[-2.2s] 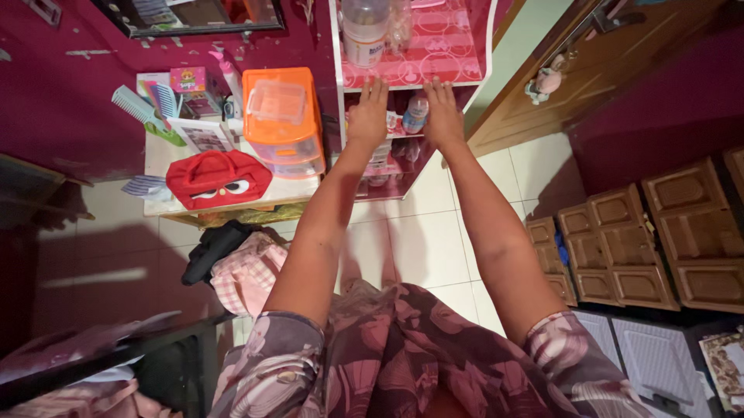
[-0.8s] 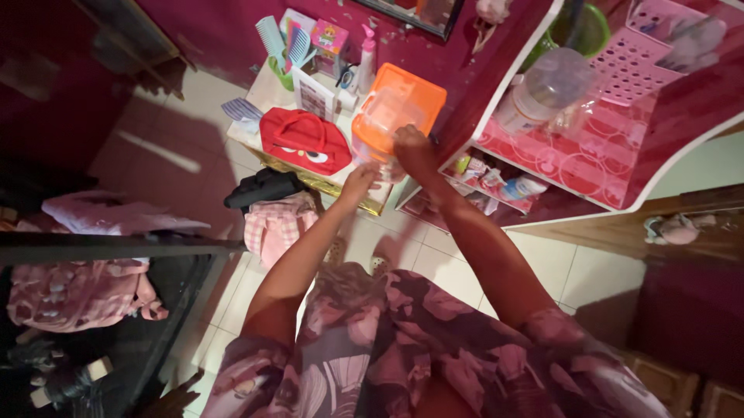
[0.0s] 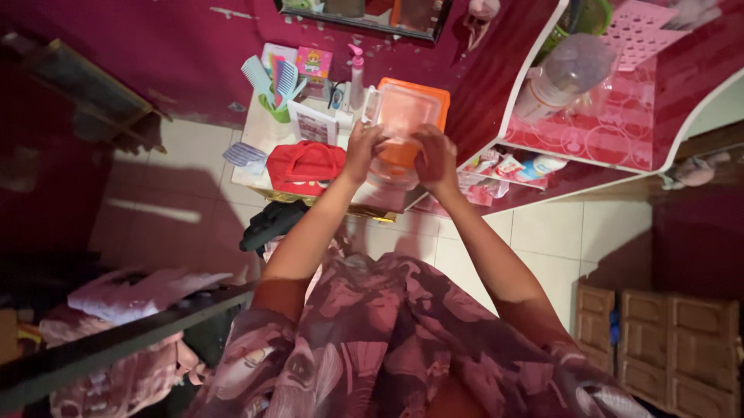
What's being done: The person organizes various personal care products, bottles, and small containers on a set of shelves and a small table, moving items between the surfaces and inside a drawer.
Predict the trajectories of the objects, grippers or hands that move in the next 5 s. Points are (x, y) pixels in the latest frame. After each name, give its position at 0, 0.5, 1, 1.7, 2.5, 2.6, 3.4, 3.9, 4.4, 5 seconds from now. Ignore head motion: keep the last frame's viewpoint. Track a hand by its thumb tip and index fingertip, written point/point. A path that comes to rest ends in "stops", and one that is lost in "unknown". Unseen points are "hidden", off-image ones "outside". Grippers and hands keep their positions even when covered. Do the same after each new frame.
small clear plastic box: (403, 114) (396, 106) (412, 121) (406, 118) (374, 119) (377, 121) (391, 137) (421, 158) (441, 163) (447, 135)
clear drawer of orange organizer: (392, 180) (392, 180) (417, 179) (409, 196) (403, 196) (404, 192) (402, 174) stops
left hand: (378, 128)/(375, 120) (364, 128)/(367, 128) (384, 135)/(383, 139) (380, 133)/(385, 137) (349, 135)/(349, 136) (351, 137)/(350, 138) (359, 141)/(357, 142) (387, 159)/(380, 140) (402, 168)/(395, 154) (406, 146)/(379, 132)
right hand: (418, 155)/(415, 137) (443, 175)/(434, 180) (405, 171)/(392, 175) (402, 229)/(395, 229) (395, 227)/(388, 227) (395, 220)/(389, 220) (410, 171)/(406, 168) (436, 165)/(431, 157) (448, 178)/(458, 165) (451, 192)/(447, 183)

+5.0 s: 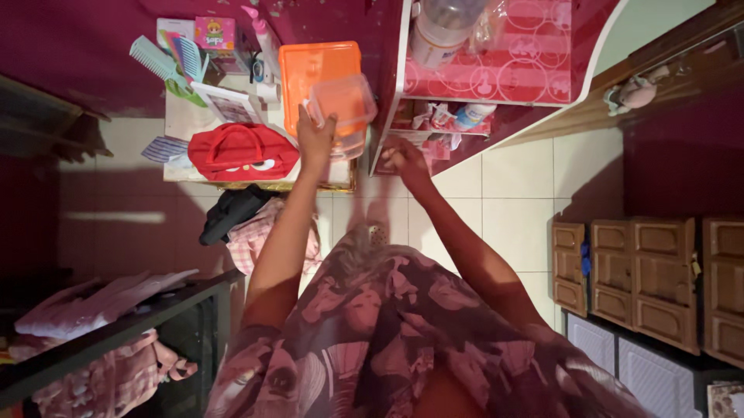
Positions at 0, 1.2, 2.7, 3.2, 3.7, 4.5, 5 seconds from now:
small clear plastic box: (342, 102) (310, 96) stops
baby powder bottle with pink cap: (472, 115) (451, 116) (386, 132) (380, 106) (280, 76) (249, 90) (301, 98)
pink perforated basket: hidden hidden outside hidden hidden (299, 32) (276, 37)
left hand: (334, 113)/(304, 102) (401, 172)/(405, 155) (398, 142)/(384, 118) (387, 108)/(377, 90) (292, 73)/(281, 63) (283, 99)/(259, 88) (319, 102)/(297, 82)
right hand: (393, 153)/(388, 145) (462, 108)/(471, 99) outside unknown

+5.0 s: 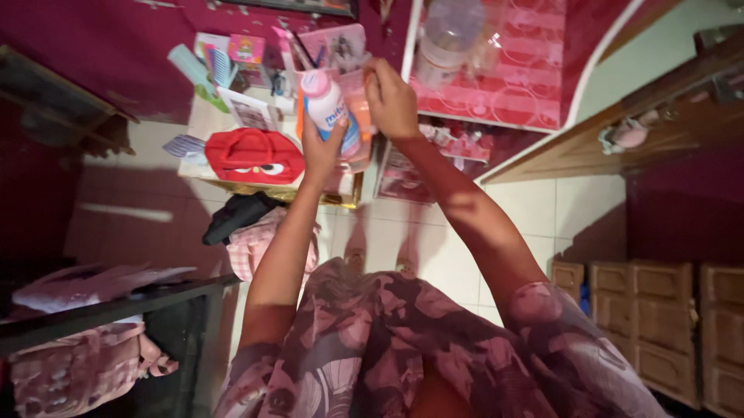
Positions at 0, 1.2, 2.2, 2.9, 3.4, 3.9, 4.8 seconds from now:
baby powder bottle with pink cap: (330, 113) (392, 145) (475, 47) outside outside outside outside
left hand: (342, 118)/(323, 99) (406, 154)/(390, 130) (492, 64)/(480, 7) outside outside outside (420, 144)/(415, 140)
right hand: (371, 80)/(366, 68) (442, 149)/(446, 140) outside outside outside (567, 22)/(554, 18) (436, 129)/(439, 119)

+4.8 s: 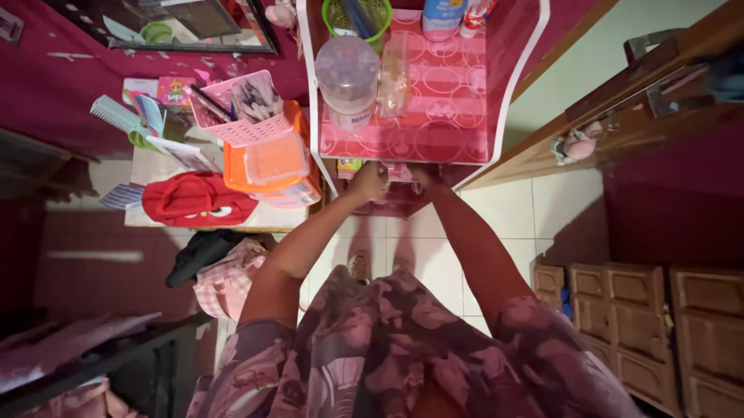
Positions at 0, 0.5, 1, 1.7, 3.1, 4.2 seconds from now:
red bottle with dark cap: (382, 174) (391, 174) (401, 174) (409, 137) (461, 2) (469, 43)
slim red-capped spray bottle: hidden hidden hidden (440, 166) hidden (483, 35)
left hand: (386, 170)/(382, 166) (407, 168)/(404, 168) (407, 187)/(400, 177) (429, 139)/(411, 109) (465, 37)/outside (389, 166)/(396, 165)
right hand: (401, 154)/(404, 143) (406, 154)/(409, 144) (398, 145)/(401, 134) (449, 157)/(448, 145) (474, 10)/(483, 4) (422, 140)/(421, 136)

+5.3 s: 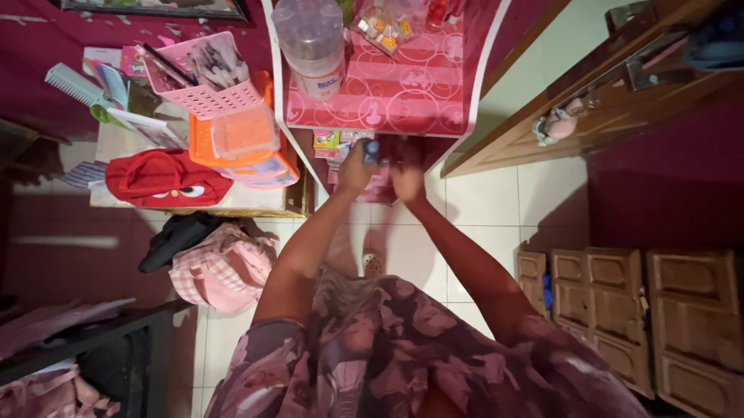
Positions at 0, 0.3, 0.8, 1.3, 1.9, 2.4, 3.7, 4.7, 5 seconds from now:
blue spray bottle: (371, 152) (360, 159) (366, 164) (375, 161) (399, 53) (418, 26) (466, 32) stops
small clear bottle with white cap: hidden hidden hidden hidden (428, 46) hidden (435, 23) (434, 37) (434, 37)
left hand: (379, 161)/(366, 139) (372, 167)/(357, 148) (377, 173)/(364, 153) (397, 169)/(383, 135) (418, 65)/(393, 36) (430, 46)/(408, 19) (442, 58)/(431, 26) (366, 151)/(368, 145) (371, 151)/(375, 146)
right hand: (391, 159)/(396, 143) (392, 140)/(405, 131) (395, 142)/(395, 138) (394, 181)/(392, 168) (425, 54)/(434, 34) (438, 43)/(446, 12) (454, 98)/(451, 92) (400, 99)/(400, 93) (400, 108)/(402, 99)

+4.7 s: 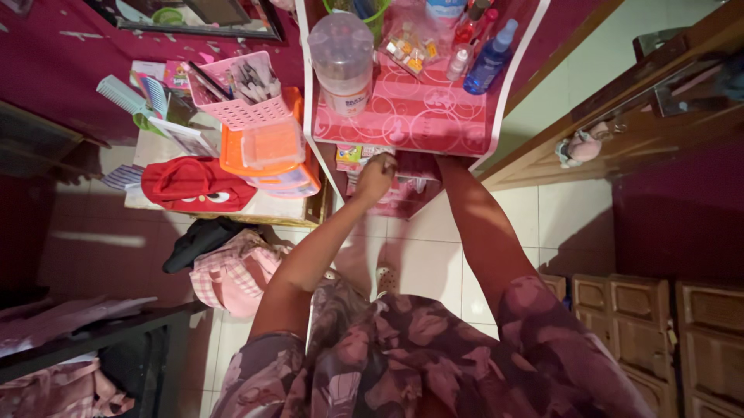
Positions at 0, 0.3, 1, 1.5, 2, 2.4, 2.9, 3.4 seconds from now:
pale pink pump bottle: hidden hidden hidden (376, 166) (375, 178) (377, 180) (381, 184) (401, 197)
left hand: (390, 167)/(393, 161) (395, 167)/(399, 163) (412, 173)/(402, 146) (398, 177)/(388, 158) (392, 184)/(382, 155) (390, 191)/(378, 159) (400, 191)/(388, 168) (434, 185)/(428, 176)
right hand: (426, 118)/(426, 112) (426, 126)/(428, 118) (422, 173)/(429, 157) (411, 158)/(420, 140) (413, 145)/(422, 127) (407, 123)/(417, 105) (405, 143)/(417, 124) (446, 198)/(455, 189)

